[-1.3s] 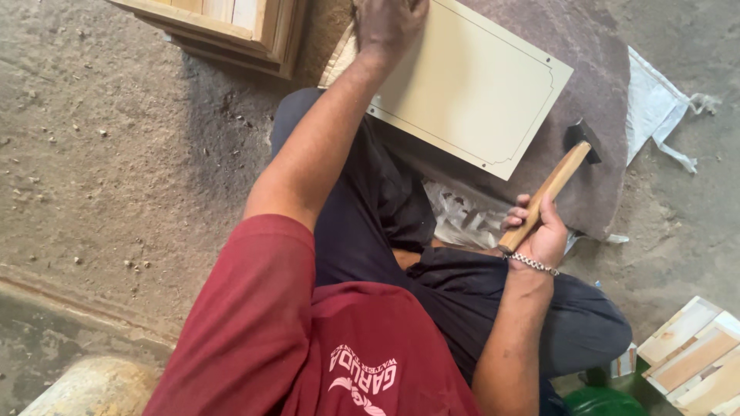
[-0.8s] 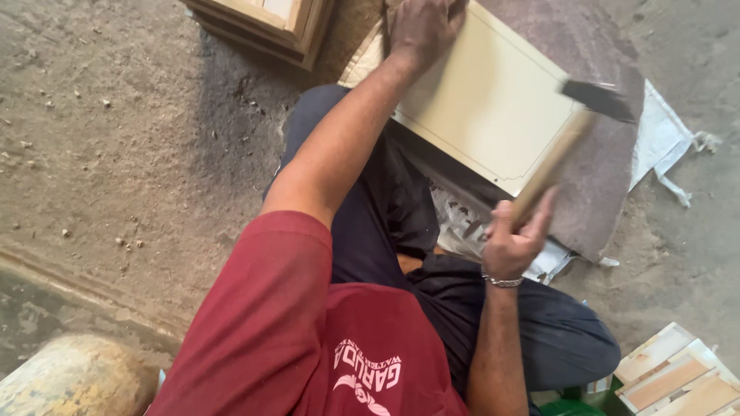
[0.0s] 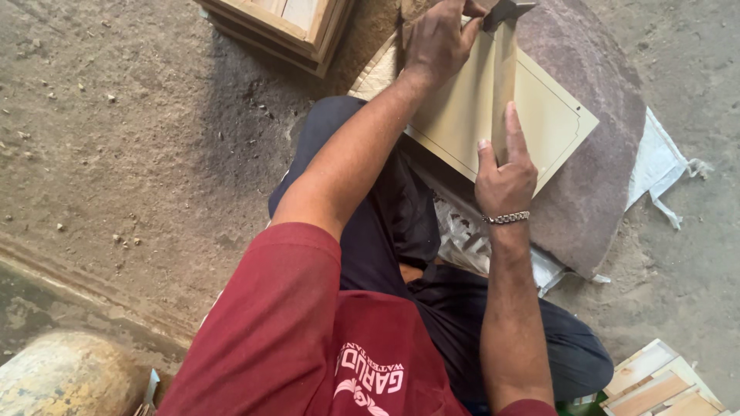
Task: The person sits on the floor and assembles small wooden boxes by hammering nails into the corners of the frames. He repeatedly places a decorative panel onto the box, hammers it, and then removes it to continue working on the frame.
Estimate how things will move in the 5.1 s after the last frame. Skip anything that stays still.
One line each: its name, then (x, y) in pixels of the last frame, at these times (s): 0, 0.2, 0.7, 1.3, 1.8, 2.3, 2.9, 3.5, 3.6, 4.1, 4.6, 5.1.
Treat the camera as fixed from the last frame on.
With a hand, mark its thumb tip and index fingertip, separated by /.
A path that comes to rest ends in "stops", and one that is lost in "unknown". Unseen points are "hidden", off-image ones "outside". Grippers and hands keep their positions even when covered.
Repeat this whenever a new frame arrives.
wooden box with cream decorative panel: (495, 110) (497, 108) (495, 110) (490, 116) (497, 114) (487, 106) (511, 115) (510, 194) (508, 204) (698, 373) hidden hidden
hammer with wooden handle: (504, 75) (513, 73) (506, 80) (513, 98) (492, 77) (570, 156) (547, 234) stops
left hand: (480, 16)/(477, 8) (480, 17)/(477, 8) (481, 14)/(465, 14) (465, 22)/(459, 5) (463, 23)/(456, 11) (452, 3)/(447, 8) (462, 62)/(457, 26) (460, 135)/(476, 108) (461, 139)/(478, 116) (429, 102)/(425, 89) (420, 111)/(415, 96) (438, 164)/(441, 155)
right hand: (481, 143)/(514, 101) (486, 143)/(521, 102) (482, 149)/(512, 106) (477, 146)/(506, 107) (471, 147)/(498, 102) (527, 201)/(577, 181) (521, 186)/(555, 187) (553, 258)/(556, 235) (564, 262)/(551, 242) (725, 412)/(714, 390) outside (557, 317)/(575, 314)

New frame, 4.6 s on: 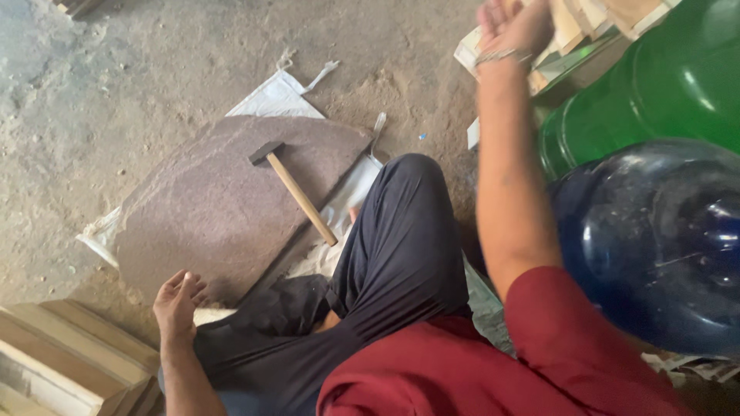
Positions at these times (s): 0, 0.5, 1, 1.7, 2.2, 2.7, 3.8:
left hand: (188, 277)/(186, 273) (231, 265)/(228, 258) (275, 257)/(257, 248) (259, 260)/(259, 258) (286, 249)/(280, 242) (281, 280)/(273, 268) (286, 278)/(278, 272)
right hand: outside (357, 182)/(360, 159) (329, 215)/(324, 202) (311, 265)/(310, 264) (305, 282)/(286, 277) (299, 295)/(274, 286) (292, 301)/(275, 295)

